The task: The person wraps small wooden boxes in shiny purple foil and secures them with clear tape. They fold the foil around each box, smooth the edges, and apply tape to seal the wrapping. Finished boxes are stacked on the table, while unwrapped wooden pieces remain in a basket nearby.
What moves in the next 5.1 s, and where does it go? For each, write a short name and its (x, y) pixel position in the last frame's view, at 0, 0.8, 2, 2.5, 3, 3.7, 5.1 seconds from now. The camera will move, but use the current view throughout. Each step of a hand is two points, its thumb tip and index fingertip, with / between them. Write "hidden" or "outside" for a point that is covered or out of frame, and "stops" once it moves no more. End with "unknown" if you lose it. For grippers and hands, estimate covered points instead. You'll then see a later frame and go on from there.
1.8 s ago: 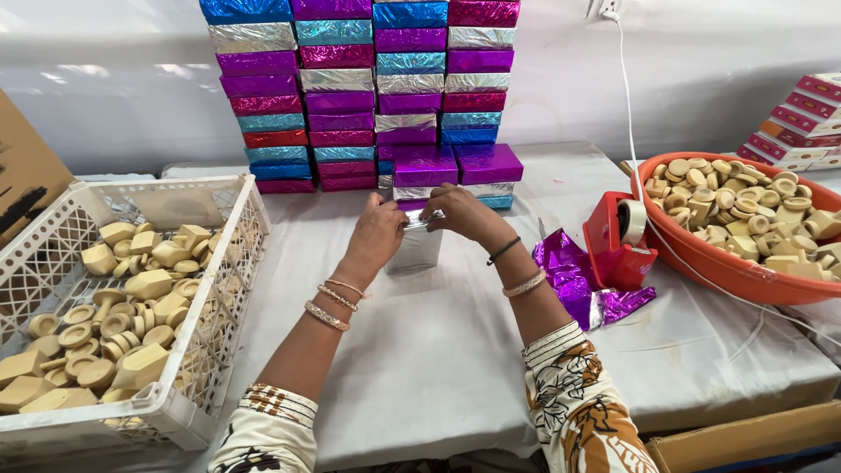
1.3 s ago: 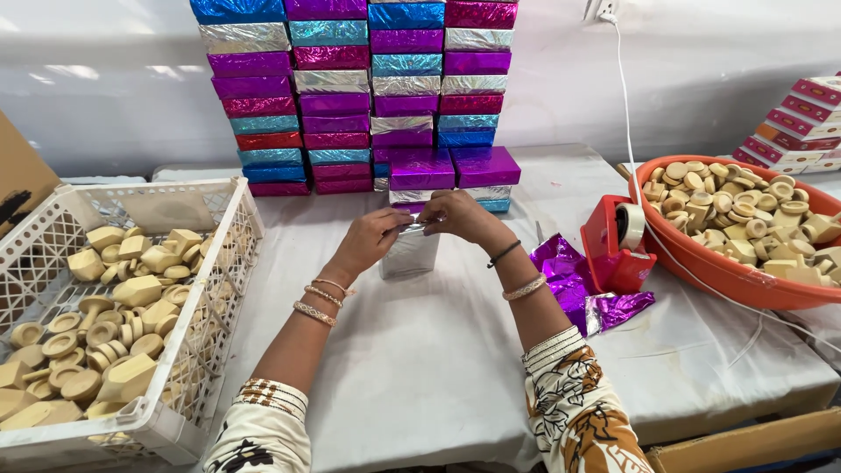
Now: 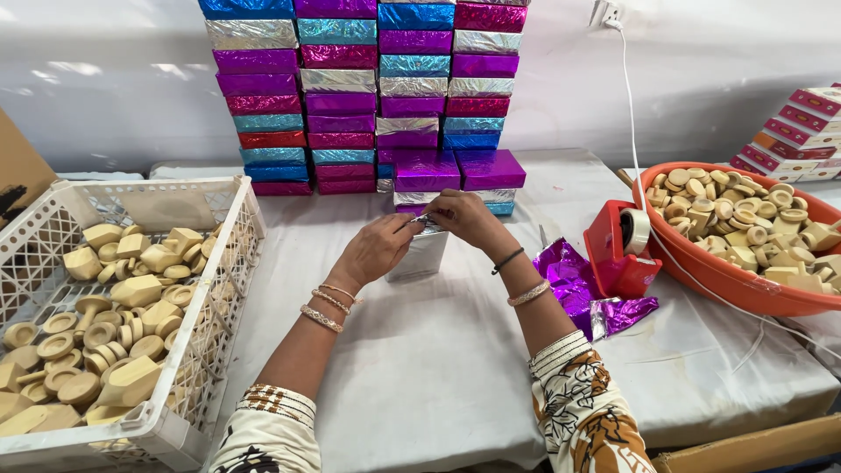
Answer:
strip of clear tape: hidden hidden hidden hidden hidden (667, 246) (660, 265)
right hand: (429, 217)/(427, 211) (429, 216)/(428, 210) (436, 228)/(436, 221) (608, 206)/(619, 207) (659, 252)/(672, 257) (668, 244)/(669, 251) (668, 265)/(664, 273)

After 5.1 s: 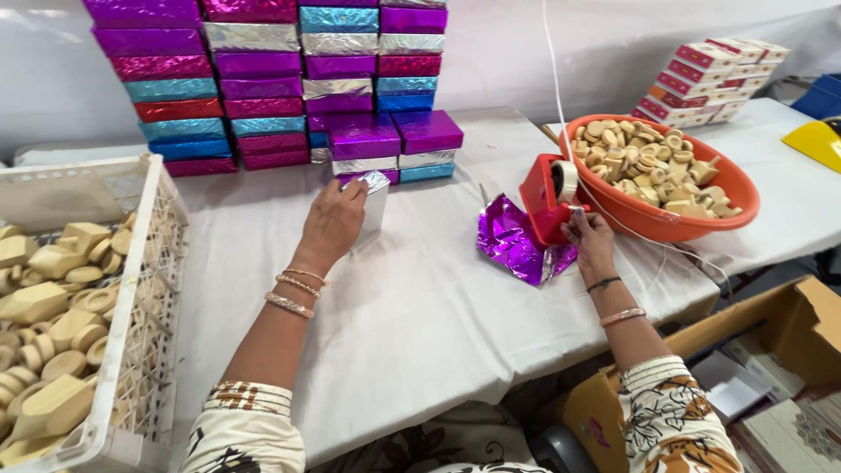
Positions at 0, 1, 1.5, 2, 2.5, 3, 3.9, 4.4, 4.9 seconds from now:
strip of clear tape: (576, 210) (397, 173) (374, 181) hidden hidden hidden hidden hidden hidden
left hand: (356, 206)/(362, 194) (357, 210)/(363, 187) (360, 210)/(364, 196) (361, 209)/(365, 190) (364, 212)/(364, 196) (362, 215)/(364, 196) (364, 216)/(367, 191) (362, 215)/(366, 191) (361, 211)/(365, 171)
right hand: (581, 210)/(579, 217) (398, 173)/(407, 171) (370, 182)/(377, 180) (369, 188)/(377, 182) (372, 192)/(381, 183) (390, 156)/(395, 160) (379, 176)/(383, 182) (379, 177)/(379, 177) (379, 181)/(376, 179)

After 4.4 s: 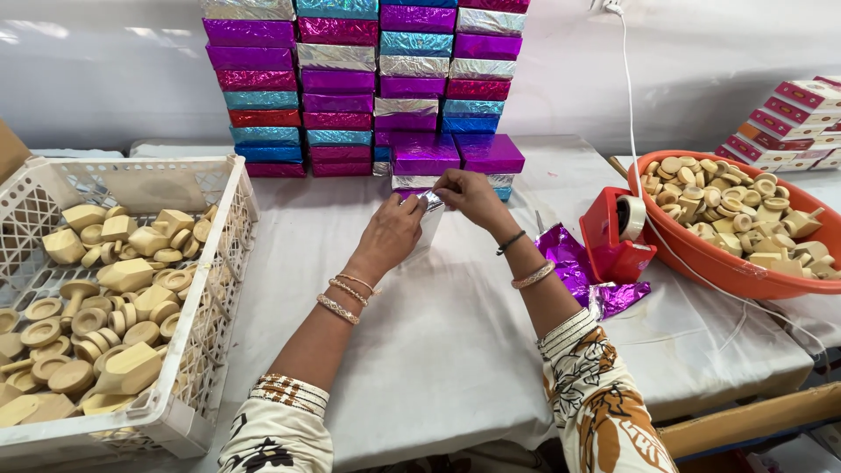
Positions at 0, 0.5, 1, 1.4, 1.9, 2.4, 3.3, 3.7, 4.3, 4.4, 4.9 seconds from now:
left hand: (416, 226)/(422, 204) (416, 222)/(423, 185) (416, 225)/(420, 209) (416, 222)/(421, 208) (418, 196)/(416, 187) (418, 196)/(417, 193) (418, 209)/(418, 203) (419, 212)/(420, 207) (420, 213)/(419, 207) (418, 214)/(418, 208) (400, 220)/(397, 206)
right hand: (436, 191)/(436, 190) (435, 195)/(433, 192) (440, 185)/(442, 183) (427, 200)/(424, 199) (423, 203)/(419, 199) (431, 196)/(421, 187) (431, 188)/(428, 189) (430, 195)/(433, 195) (440, 189)/(432, 190) (443, 191)/(432, 185) (432, 199)/(427, 190)

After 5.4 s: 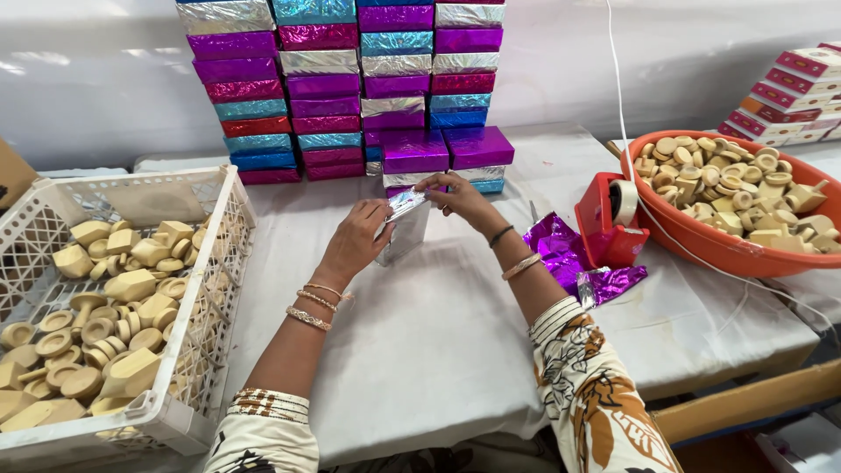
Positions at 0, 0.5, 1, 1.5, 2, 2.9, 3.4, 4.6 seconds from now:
strip of clear tape: hidden hidden (636, 226) (637, 227) (640, 238) (499, 220) (401, 207) hidden
right hand: (426, 194)/(420, 191) (614, 191)/(620, 195) (638, 226)/(645, 228) (642, 225)/(641, 228) (651, 236)/(667, 232) (592, 237)/(602, 227) (402, 212)/(404, 198) (397, 218)/(394, 192)

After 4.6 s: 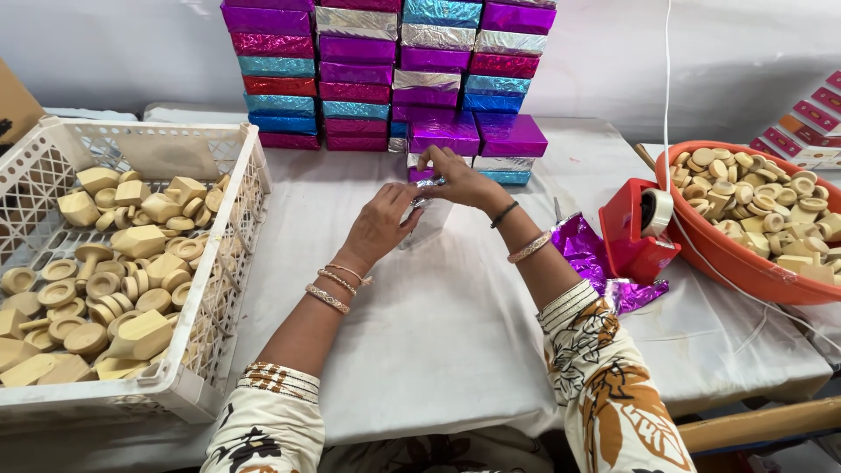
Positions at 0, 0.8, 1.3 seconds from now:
silver foil-wrapped box: (426, 218) (400, 196) (398, 211)
left hand: (420, 211)/(417, 187) (375, 182)/(367, 176) (433, 246)/(438, 237)
right hand: (422, 195)/(422, 167) (452, 173)/(448, 174) (432, 194)/(426, 206)

